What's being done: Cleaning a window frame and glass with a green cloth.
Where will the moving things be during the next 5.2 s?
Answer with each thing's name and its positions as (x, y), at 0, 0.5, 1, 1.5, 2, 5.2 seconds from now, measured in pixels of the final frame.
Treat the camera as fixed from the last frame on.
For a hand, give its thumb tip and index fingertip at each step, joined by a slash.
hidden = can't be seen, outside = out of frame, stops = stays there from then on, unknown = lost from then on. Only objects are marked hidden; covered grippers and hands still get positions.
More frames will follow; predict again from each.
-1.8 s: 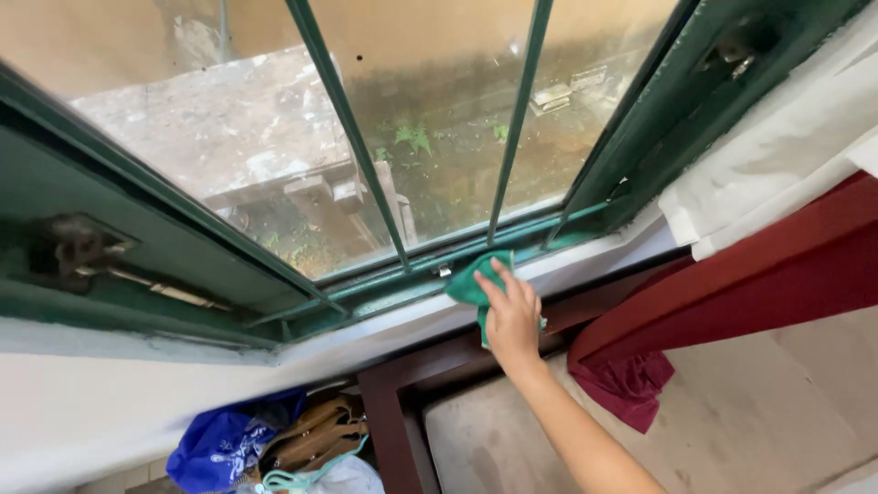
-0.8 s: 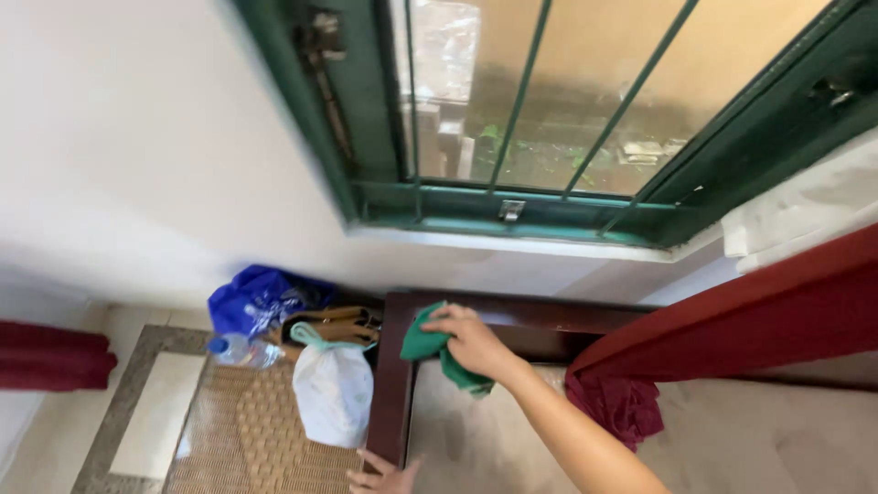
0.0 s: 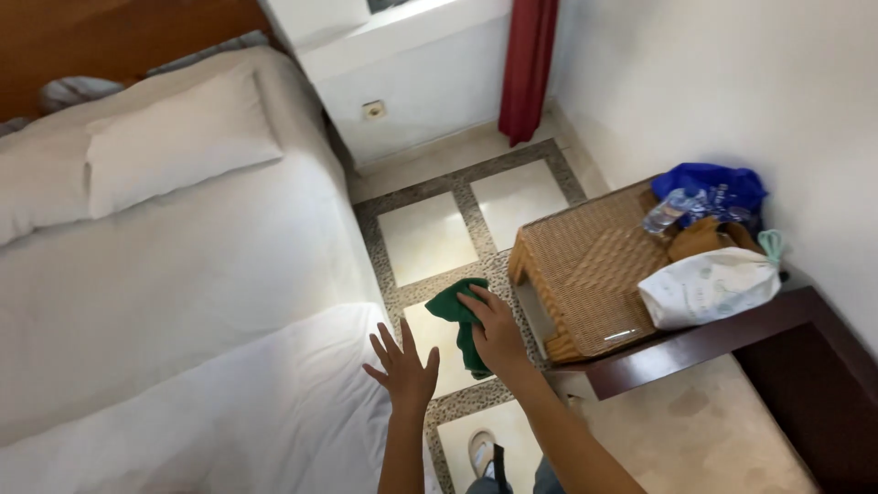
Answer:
green cleaning cloth: (461, 313) (394, 220) (391, 61) outside outside outside
left hand: (439, 352)/(403, 323) (398, 270)/(362, 249) (382, 115)/(355, 95) (371, 3)/outside outside unknown
right hand: (477, 320)/(463, 294) (408, 225)/(391, 204) (407, 68)/(392, 45) outside outside outside

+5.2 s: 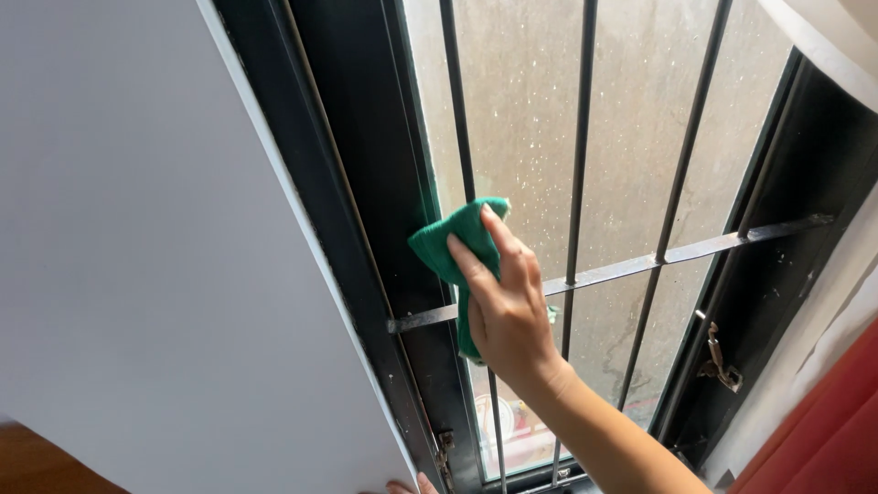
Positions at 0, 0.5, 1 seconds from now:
green cleaning cloth: (458, 252) (460, 140) (424, 268)
right hand: (476, 271)/(451, 239) (366, 78)/(316, 19) (433, 300)/(400, 262)

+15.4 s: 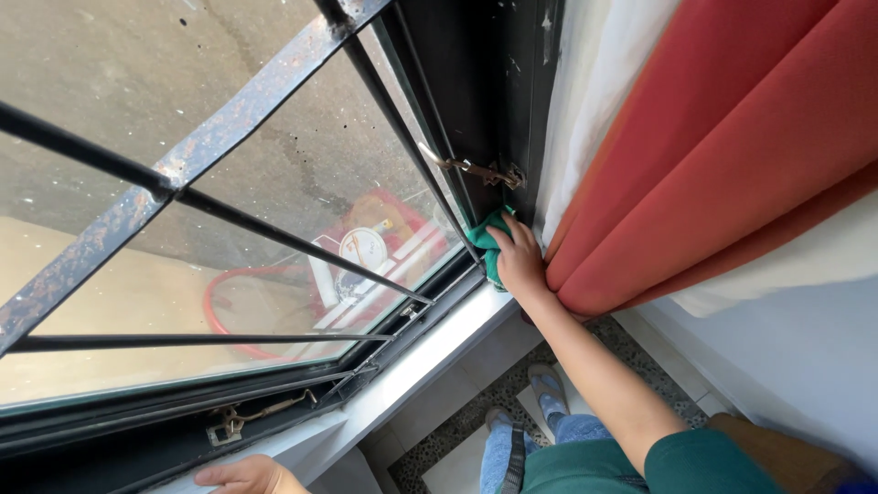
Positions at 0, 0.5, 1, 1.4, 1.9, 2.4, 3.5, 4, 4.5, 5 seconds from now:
green cleaning cloth: (490, 240) (450, 275) (419, 256) (430, 246) (332, 181) (373, 224) (365, 297) (310, 297) (449, 350) (446, 337)
right hand: (505, 245)/(490, 227) (471, 291)/(452, 266) (437, 273)/(423, 250) (429, 261)/(449, 226) (346, 202)/(318, 162) (386, 247)/(361, 222) (376, 295)/(347, 252) (331, 303)/(287, 296) (458, 348)/(435, 333) (457, 341)/(440, 319)

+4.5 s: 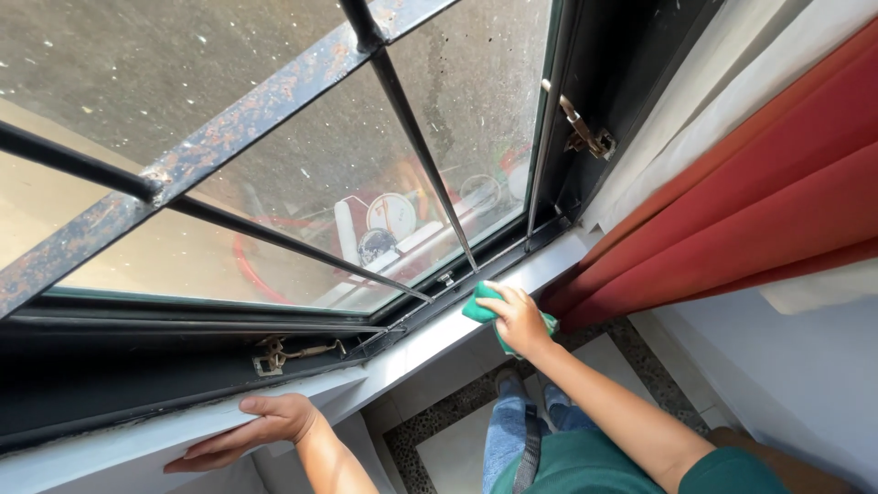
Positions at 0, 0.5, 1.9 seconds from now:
green cleaning cloth: (491, 310) (487, 299) (429, 242)
left hand: (240, 405)/(184, 451) (249, 408)/(168, 458) (248, 415)/(171, 462)
right hand: (500, 310)/(480, 291) (498, 305)/(484, 280) (429, 269)/(424, 244)

